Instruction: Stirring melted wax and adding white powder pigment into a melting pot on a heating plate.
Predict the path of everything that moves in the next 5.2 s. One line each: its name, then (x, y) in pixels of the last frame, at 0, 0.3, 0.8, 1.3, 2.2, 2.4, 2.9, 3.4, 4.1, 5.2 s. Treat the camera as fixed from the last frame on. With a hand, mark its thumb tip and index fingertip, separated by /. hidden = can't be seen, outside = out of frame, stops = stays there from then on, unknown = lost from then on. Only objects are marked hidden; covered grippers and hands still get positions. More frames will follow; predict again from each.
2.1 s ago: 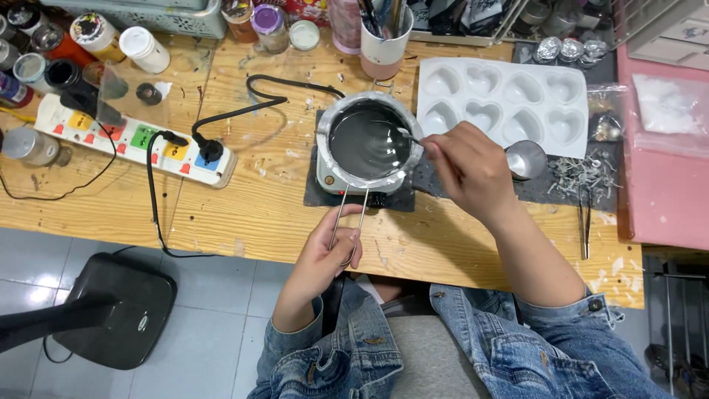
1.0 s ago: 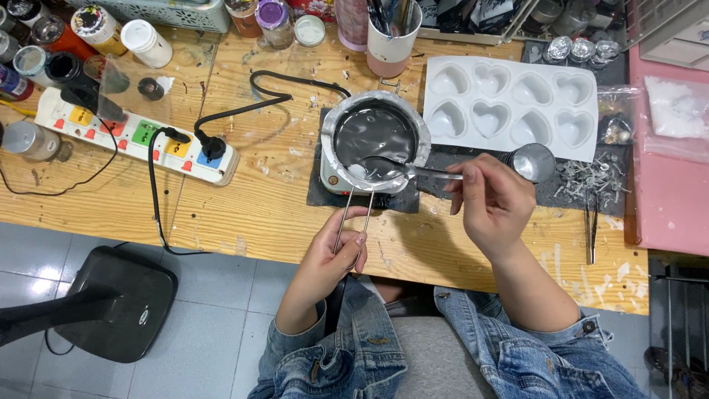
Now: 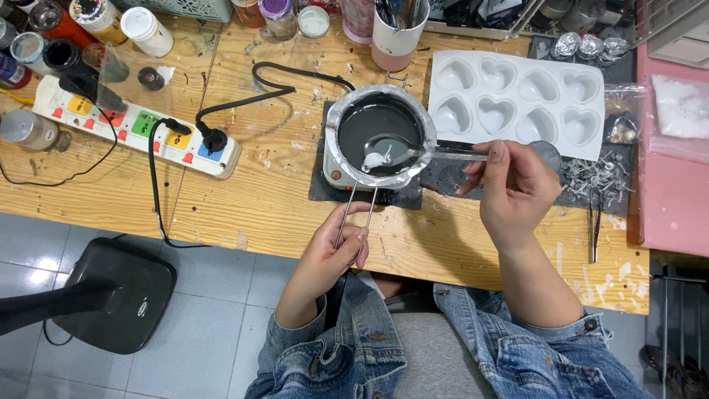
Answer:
metal spoon: (434, 153) (434, 149) (432, 144) (429, 153) (421, 174) (424, 175) (455, 152) outside (458, 132) (431, 143)
metal melting pot with wire handle: (380, 136) (379, 137) (379, 136) (381, 137) (378, 137) (377, 136) (377, 132) (380, 121) (378, 132) (379, 139)
left hand: (366, 231)/(372, 207) (366, 231)/(372, 208) (366, 231)/(372, 208) (367, 231)/(373, 207) (365, 232)/(371, 206) (364, 231)/(371, 207) (360, 227)/(370, 203) (355, 210)/(367, 192) (365, 227)/(374, 204) (367, 235)/(374, 211)
right hand: (497, 148)/(482, 147) (495, 145)/(480, 144) (494, 138)/(479, 139) (495, 135)/(478, 139) (478, 189)/(469, 188) (476, 190)/(467, 189) (536, 143)/(516, 149) outside (511, 145)/(501, 142) (480, 144)/(468, 144)

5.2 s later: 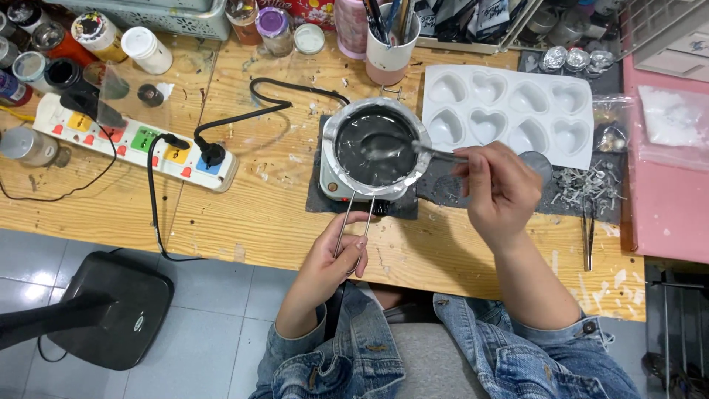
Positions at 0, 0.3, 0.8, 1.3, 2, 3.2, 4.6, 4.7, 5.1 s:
metal spoon: (425, 151) (421, 154) (411, 170) (423, 137) (413, 171) (406, 169) (410, 166) (419, 158) (418, 153)
right hand: (472, 151)/(461, 151) (445, 161)/(441, 159) (454, 170)/(440, 169) (445, 156)/(446, 153) (464, 166)/(449, 168) (446, 169)/(432, 169) (463, 161)/(449, 162) (469, 155)/(456, 159) (448, 158)/(441, 162)

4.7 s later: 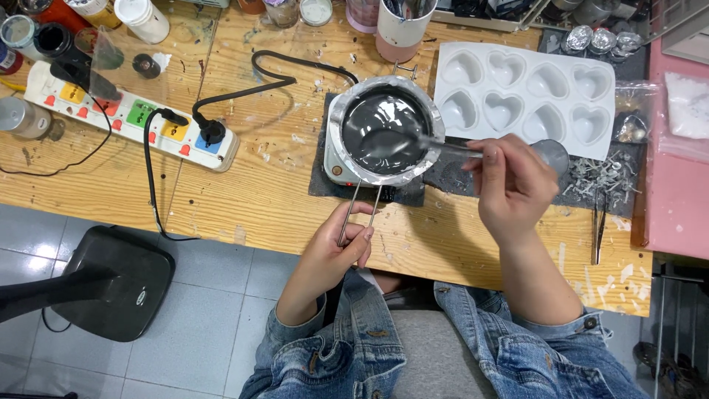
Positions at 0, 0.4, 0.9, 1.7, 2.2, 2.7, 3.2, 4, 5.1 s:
metal spoon: (432, 144) (431, 138) (420, 158) (436, 158) (442, 145) (444, 126) (417, 151) (415, 156) (411, 136)
right hand: (487, 143)/(473, 146) (464, 146)/(456, 149) (478, 153)/(458, 156) (498, 147)/(479, 153) (518, 130)/(495, 136) (480, 143)/(477, 145) (457, 146)/(448, 150) (458, 151)/(446, 156) (449, 130)/(437, 132)

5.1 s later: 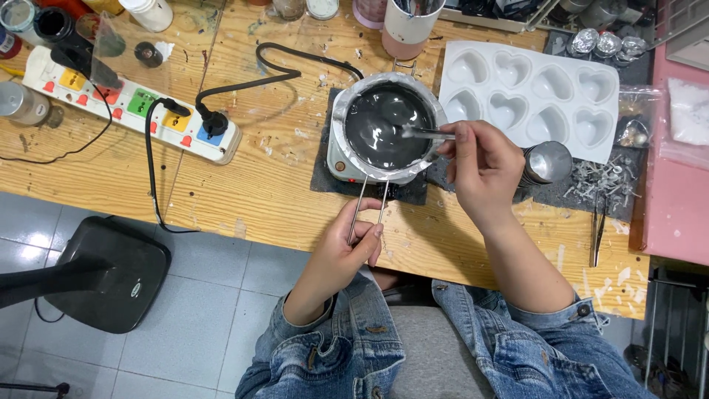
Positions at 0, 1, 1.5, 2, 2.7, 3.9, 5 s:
metal spoon: (421, 133) (433, 146) (434, 131) (429, 136) (439, 118) (411, 84) (334, 69)
metal melting pot with wire handle: (388, 126) (389, 127) (390, 128) (390, 126) (386, 125) (380, 114) (370, 104)
left hand: (381, 230)/(384, 206) (381, 232)/(383, 206) (382, 233)/(383, 206) (385, 232)/(386, 207) (380, 229)/(381, 206) (325, 198)/(317, 161) (280, 127)/(287, 116)
right hand: (460, 128)/(447, 130) (477, 131)/(465, 142) (503, 115)/(482, 124) (476, 116)/(460, 127) (473, 110)/(473, 115) (410, 82)/(417, 79) (321, 61)/(326, 50)

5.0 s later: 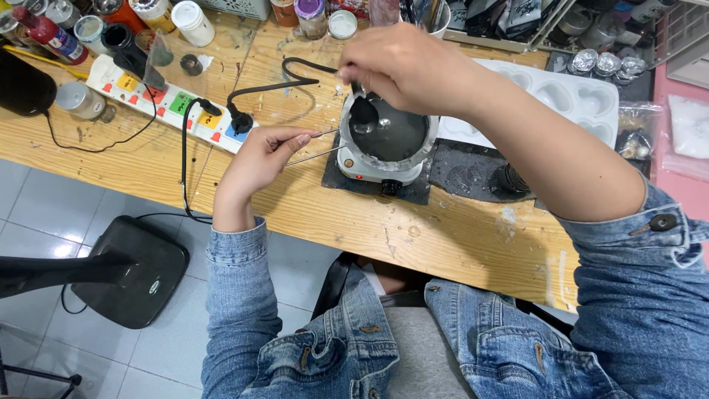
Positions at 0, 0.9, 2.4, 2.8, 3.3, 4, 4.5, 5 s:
metal spoon: (357, 89) (419, 70) (405, 75) (395, 85) (400, 104) (410, 111) (438, 101) (419, 91)
right hand: (346, 82)/(351, 74) (415, 51)/(435, 58) (423, 69)/(428, 67) (446, 70)/(433, 73) (459, 81)/(444, 88) (472, 83)/(455, 91) (506, 78)/(489, 83) (440, 106)/(437, 94)

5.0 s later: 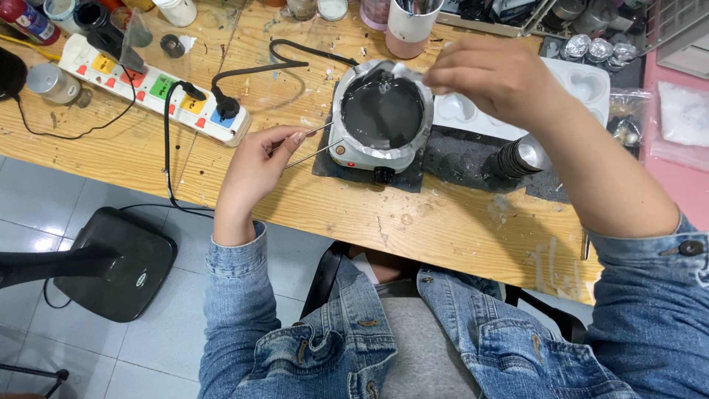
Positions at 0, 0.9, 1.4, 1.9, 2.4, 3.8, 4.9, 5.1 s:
metal spoon: (412, 75) (432, 98) (439, 92) (476, 106) (503, 99) (499, 85) (488, 124) (474, 131)
left hand: (303, 137)/(308, 131) (308, 145)/(312, 139) (320, 166)/(332, 169) (334, 177)/(366, 190) (342, 182)/(372, 193) (341, 184)/(372, 193) stops
right hand: (434, 91)/(431, 79) (448, 101)/(459, 94) (463, 88)/(462, 92) (530, 106)/(519, 107) (562, 101)/(549, 105) (571, 76)/(549, 87) (556, 140)/(539, 131) (523, 154)/(515, 149)

